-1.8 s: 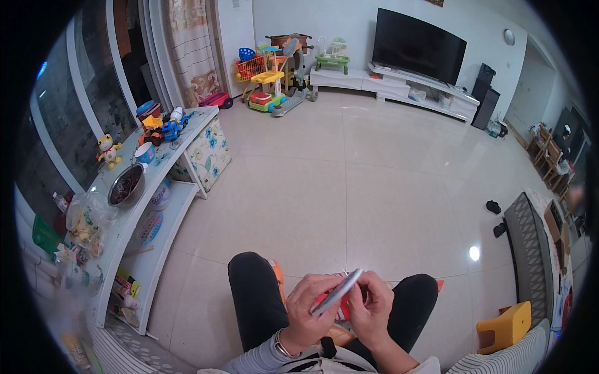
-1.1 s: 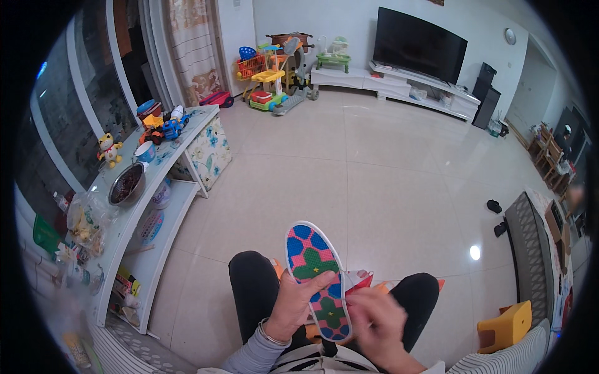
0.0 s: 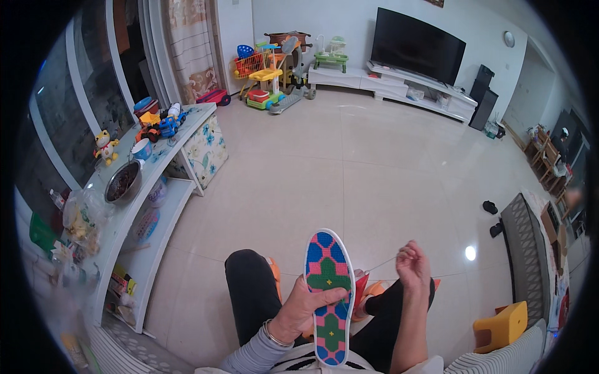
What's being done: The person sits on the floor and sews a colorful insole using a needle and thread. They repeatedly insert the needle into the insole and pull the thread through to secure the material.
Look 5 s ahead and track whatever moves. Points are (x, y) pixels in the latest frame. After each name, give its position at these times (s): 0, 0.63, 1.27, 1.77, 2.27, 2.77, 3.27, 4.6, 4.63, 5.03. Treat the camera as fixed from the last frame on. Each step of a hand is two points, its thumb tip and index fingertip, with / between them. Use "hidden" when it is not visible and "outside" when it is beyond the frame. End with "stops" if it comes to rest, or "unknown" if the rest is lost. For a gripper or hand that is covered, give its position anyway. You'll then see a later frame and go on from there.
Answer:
sewing needle with green thread: (401, 255) (460, 269) (438, 271) hidden hidden hidden hidden hidden hidden hidden
right hand: (413, 244)/(415, 244) (471, 264)/(472, 267) (455, 260)/(453, 252) (355, 272)/(349, 272) (354, 270)/(348, 269) (353, 271)/(348, 269) (353, 272)/(347, 269) (354, 273)/(349, 271) (353, 273)/(348, 271) (351, 277)/(346, 273)

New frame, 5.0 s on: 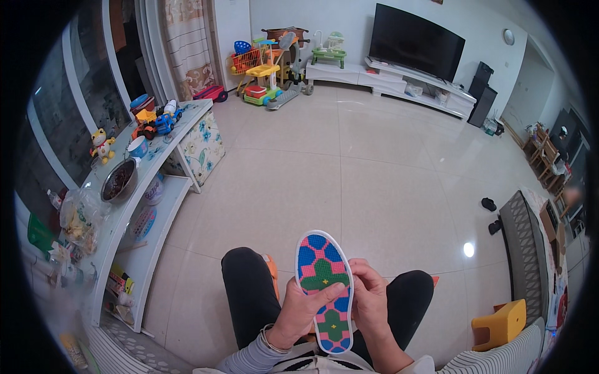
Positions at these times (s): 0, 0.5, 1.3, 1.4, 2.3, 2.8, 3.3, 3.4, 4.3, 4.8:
colorful embroidered insole: (328, 293) (328, 291) (328, 287) (324, 284) (287, 267) (282, 266) (286, 267) (284, 267) (313, 287) (313, 287)
sewing needle with green thread: hidden hidden (350, 280) (353, 281) (509, 301) (512, 291) (513, 292) (514, 293) (337, 278) (337, 277)
left hand: (339, 284)/(337, 272) (339, 283)/(337, 271) (338, 282)/(335, 271) (336, 280)/(333, 270) (294, 258)/(290, 251) (291, 256)/(285, 248) (292, 258)/(287, 249) (290, 257)/(285, 248) (324, 279)/(320, 268) (324, 280)/(321, 269)
right hand: (348, 277)/(343, 272) (350, 277)/(346, 269) (354, 285)/(355, 283) (361, 290)/(364, 288) (531, 308)/(531, 303) (533, 295)/(535, 288) (533, 294)/(533, 287) (533, 294)/(533, 287) (346, 289)/(346, 280) (345, 290)/(347, 281)

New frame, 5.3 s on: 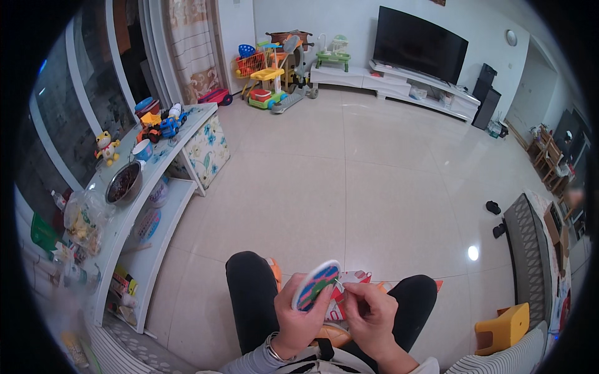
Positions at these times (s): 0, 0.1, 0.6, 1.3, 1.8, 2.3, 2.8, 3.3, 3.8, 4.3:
colorful embroidered insole: (316, 287) (322, 290) (320, 286) (316, 284) (316, 283) (327, 294) (331, 300) stops
sewing needle with green thread: (340, 284) (340, 284) (338, 282) (335, 286) hidden hidden hidden (407, 263) (459, 276) (470, 292)
left hand: (329, 288)/(322, 277) (328, 288)/(323, 279) (330, 285)/(321, 279) (323, 276)/(322, 266) (327, 277)/(324, 265) (336, 292)/(334, 274) (346, 298)/(344, 280) (346, 307)/(342, 282) (345, 303)/(341, 281) (343, 300)/(338, 279)
right hand: (347, 292)/(348, 286) (345, 292)/(346, 285) (341, 287)/(345, 288) (337, 294)/(340, 289) (323, 325)/(321, 320) (360, 279)/(345, 277) (360, 274)/(348, 276) (420, 254)/(420, 252) (471, 274)/(471, 273) (479, 291)/(479, 291)

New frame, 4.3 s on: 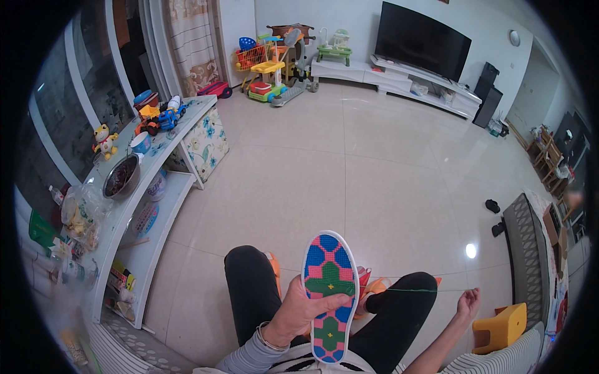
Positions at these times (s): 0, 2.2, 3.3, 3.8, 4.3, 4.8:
left hand: (344, 298)/(339, 275) (341, 286)/(340, 272) stops
right hand: (479, 289)/(478, 290) (356, 271)/(349, 269) (356, 273)/(348, 273) stops

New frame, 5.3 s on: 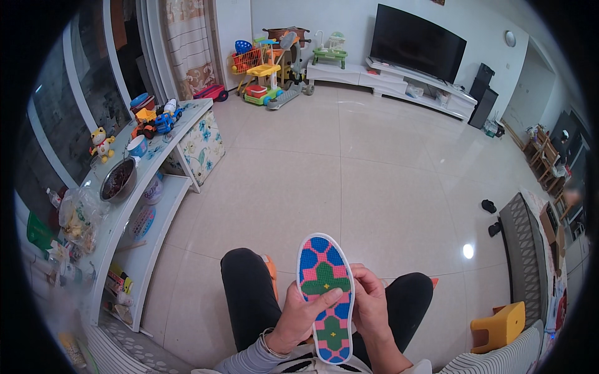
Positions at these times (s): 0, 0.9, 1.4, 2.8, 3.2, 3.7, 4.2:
colorful embroidered insole: (328, 297) (323, 291) (299, 277) (276, 272) (315, 301) (325, 309) (335, 312)
sewing needle with green thread: hidden (342, 277) (378, 301) (517, 291) (471, 294) (354, 301) (356, 297)
left hand: (337, 289)/(336, 276) (333, 285)/(328, 274) (308, 269)/(302, 262) (284, 263)/(278, 252) (324, 298)/(313, 282) (341, 322)/(348, 318) (347, 326)/(349, 310)
right hand: (349, 279)/(343, 277) (343, 285)/(345, 278) (412, 291)/(409, 294) (528, 297)/(531, 288) (494, 281)/(496, 269) (356, 304)/(353, 294) (361, 295)/(359, 295)

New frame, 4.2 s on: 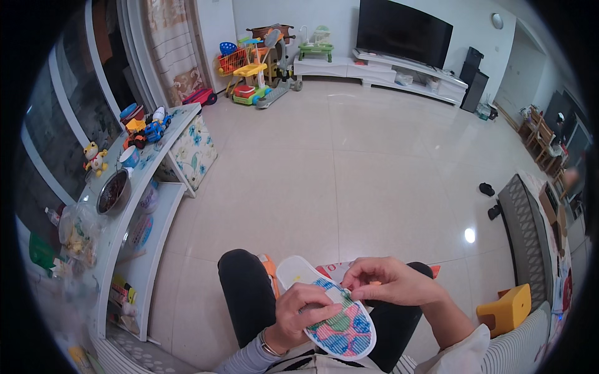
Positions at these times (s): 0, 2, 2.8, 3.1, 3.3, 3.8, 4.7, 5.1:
colorful embroidered insole: (328, 309) (272, 273) (292, 285) (298, 288) (298, 289) (299, 288) (319, 288) (315, 284)
sewing needle with green thread: (347, 293) (477, 262) (432, 270) (334, 283) (322, 280) (321, 278) hidden hidden
left hand: (341, 322)/(341, 306) (276, 265)/(269, 252) (298, 274)/(292, 258) (306, 280)/(301, 264) (307, 282)/(302, 267) (308, 282)/(304, 269) (320, 287)/(316, 275) (321, 290)/(316, 280)
right hand: (352, 290)/(351, 290) (490, 264)/(491, 254) (446, 270)/(443, 265) (340, 296)/(341, 283) (333, 290)/(330, 284) (330, 292)/(329, 282) (335, 284)/(338, 279) (337, 287)/(341, 285)

